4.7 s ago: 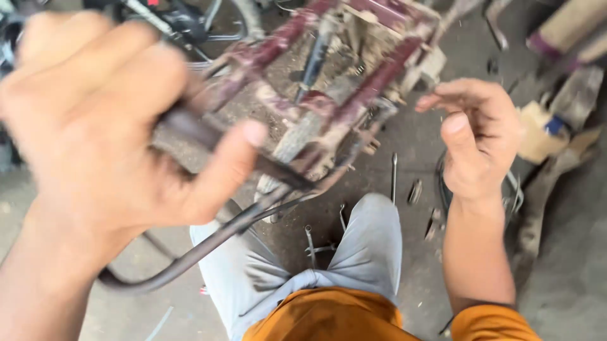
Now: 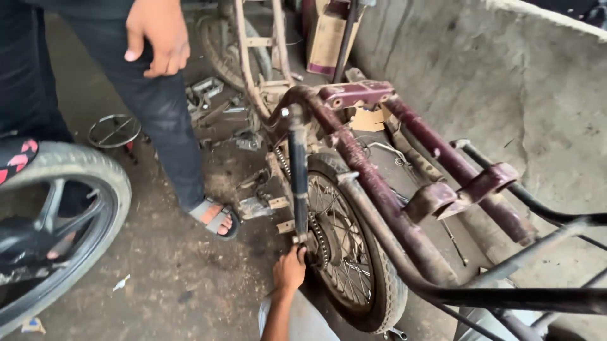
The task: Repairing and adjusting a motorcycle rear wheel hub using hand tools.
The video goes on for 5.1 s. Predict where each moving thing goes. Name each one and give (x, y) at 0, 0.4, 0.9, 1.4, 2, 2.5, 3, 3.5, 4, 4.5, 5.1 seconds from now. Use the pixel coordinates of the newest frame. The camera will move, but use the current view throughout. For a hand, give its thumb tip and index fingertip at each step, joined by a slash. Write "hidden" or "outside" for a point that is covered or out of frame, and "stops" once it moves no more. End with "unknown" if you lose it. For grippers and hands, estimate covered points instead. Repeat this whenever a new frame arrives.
small open-end wrench with yellow band: hidden hidden hidden hidden hidden (357, 308) (313, 276) (284, 248) (282, 247) (287, 249) (291, 253)
left hand: (304, 248)/(299, 246) (285, 231)/(281, 232) (278, 234)/(273, 232) (276, 229)/(273, 225) (279, 235)/(280, 228) (294, 214)/(290, 211) (304, 275)/(312, 276) (276, 253)/(275, 252) (270, 255)/(272, 249) (279, 255)/(272, 256) (289, 252)/(285, 247)
right hand: (601, 187)/(578, 178) (514, 245)/(501, 238) (387, 257)/(383, 257) (369, 266)/(368, 271) (393, 300)/(394, 307) (354, 325)/(352, 322) (308, 299)/(305, 295) (528, 328)/(527, 323) (369, 288)/(392, 245) (350, 262)/(391, 224) (360, 259)/(401, 229)

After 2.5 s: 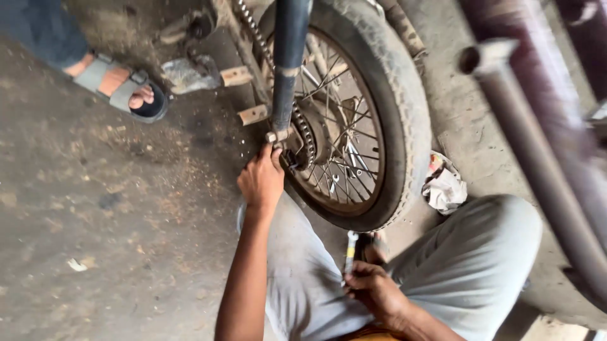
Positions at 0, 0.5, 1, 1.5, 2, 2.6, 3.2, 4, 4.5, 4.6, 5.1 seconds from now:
small open-end wrench with yellow band: (349, 258) (309, 233) (269, 197) (266, 194) (270, 196) (274, 198) (282, 219) (275, 201) (284, 201) (280, 209) (274, 205)
left hand: (278, 149)/(272, 144) (300, 235)/(307, 232) (260, 204)/(256, 201) (249, 204)/(251, 196) (260, 203)/(251, 204) (272, 197)/(266, 190) (280, 221)/(280, 220) (269, 206)/(267, 201) (282, 210)/(284, 206) (277, 215)/(277, 211) (262, 217)/(264, 205)
right hand: (346, 275)/(343, 272) (303, 259)/(298, 253) (542, 292)/(538, 286) (392, 259)/(429, 210) (365, 224)/(424, 180) (375, 218)/(434, 186) (378, 220)/(433, 183) (376, 219)/(428, 182) stops

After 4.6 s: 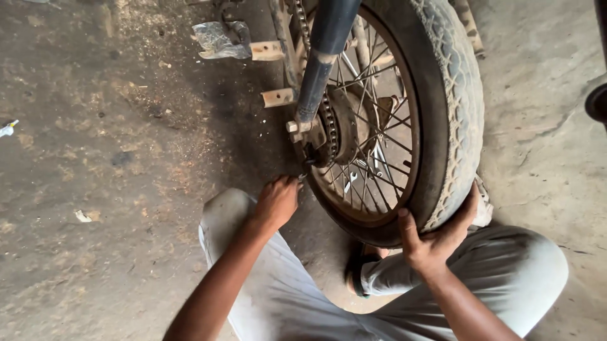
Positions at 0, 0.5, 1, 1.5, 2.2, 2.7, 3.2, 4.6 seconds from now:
small open-end wrench with yellow band: (301, 177) (297, 172) (292, 170) (285, 181) (292, 173) (305, 165) (304, 179) (287, 170)
left hand: (297, 182)/(297, 179) (283, 182)/(287, 170) (278, 178)/(283, 167) (280, 186)/(281, 186) (276, 185)/(278, 175) (300, 167)/(297, 169) (304, 191)/(297, 186) (266, 181)/(271, 171)

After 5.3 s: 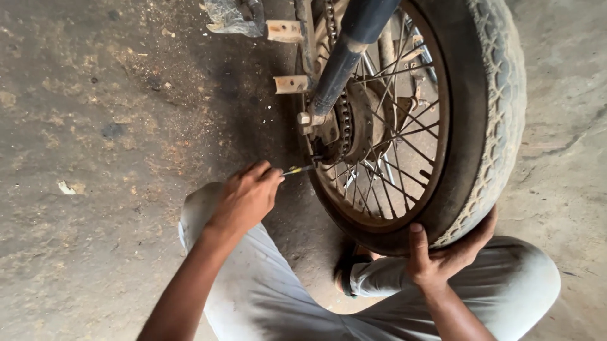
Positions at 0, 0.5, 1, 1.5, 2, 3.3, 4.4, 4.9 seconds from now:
small open-end wrench with yellow band: (294, 170) (297, 166) (293, 162) (294, 175) (292, 167) (295, 169) (307, 165) (306, 161)
left hand: (275, 182)/(276, 175) (274, 177)/(280, 165) (270, 167)/(273, 158) (279, 183)/(282, 177) (273, 181)/(275, 169) (277, 184)/(279, 179) (284, 177)/(294, 164) (297, 166)/(295, 161)
right hand: (415, 226)/(496, 206) (411, 224)/(492, 203) (416, 227)/(499, 206) (413, 223)/(492, 202) (409, 223)/(488, 201) (409, 227)/(490, 205) (406, 227)/(484, 203) (406, 226)/(485, 205)

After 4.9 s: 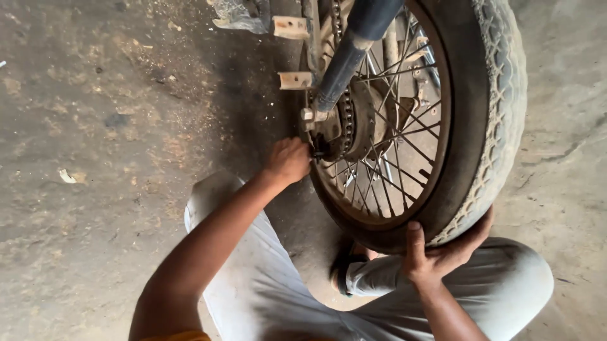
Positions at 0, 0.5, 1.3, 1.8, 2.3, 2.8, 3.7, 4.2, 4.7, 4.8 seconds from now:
small open-end wrench with yellow band: (312, 156) (293, 168) (300, 161) (295, 172) (302, 165) (323, 159) (323, 162) (295, 175) (318, 155) (321, 152)
left hand: (303, 161)/(301, 155) (278, 179)/(274, 175) (282, 170)/(287, 166) (282, 181)/(281, 181) (290, 179)/(286, 170) (311, 176)/(318, 163) (319, 174)/(308, 177) (281, 184)/(281, 177) (302, 169)/(309, 156) (309, 169)/(317, 155)
right hand: (413, 222)/(492, 206) (412, 224)/(493, 205) (414, 224)/(495, 207) (415, 226)/(496, 209) (415, 226)/(496, 209) (415, 226)/(498, 211) (421, 228)/(502, 214) (419, 227)/(499, 210) stops

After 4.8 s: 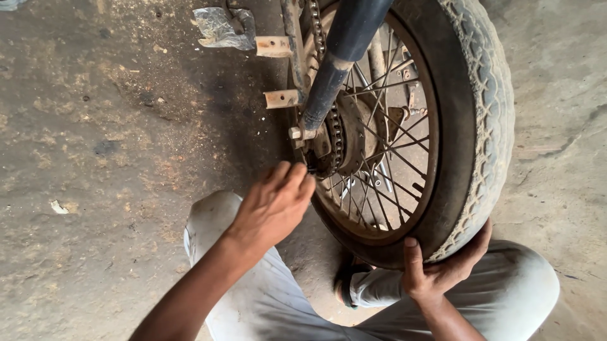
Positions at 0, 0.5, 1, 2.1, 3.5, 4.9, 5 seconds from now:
small open-end wrench with yellow band: (308, 172) (287, 174) (294, 190) (312, 176) (287, 191) hidden hidden
left hand: (297, 191)/(304, 175) (268, 180)/(270, 179) (285, 195)/(283, 193) (300, 192)/(308, 175) (279, 211)/(275, 198) (299, 183)/(306, 171) (300, 179)/(306, 168)

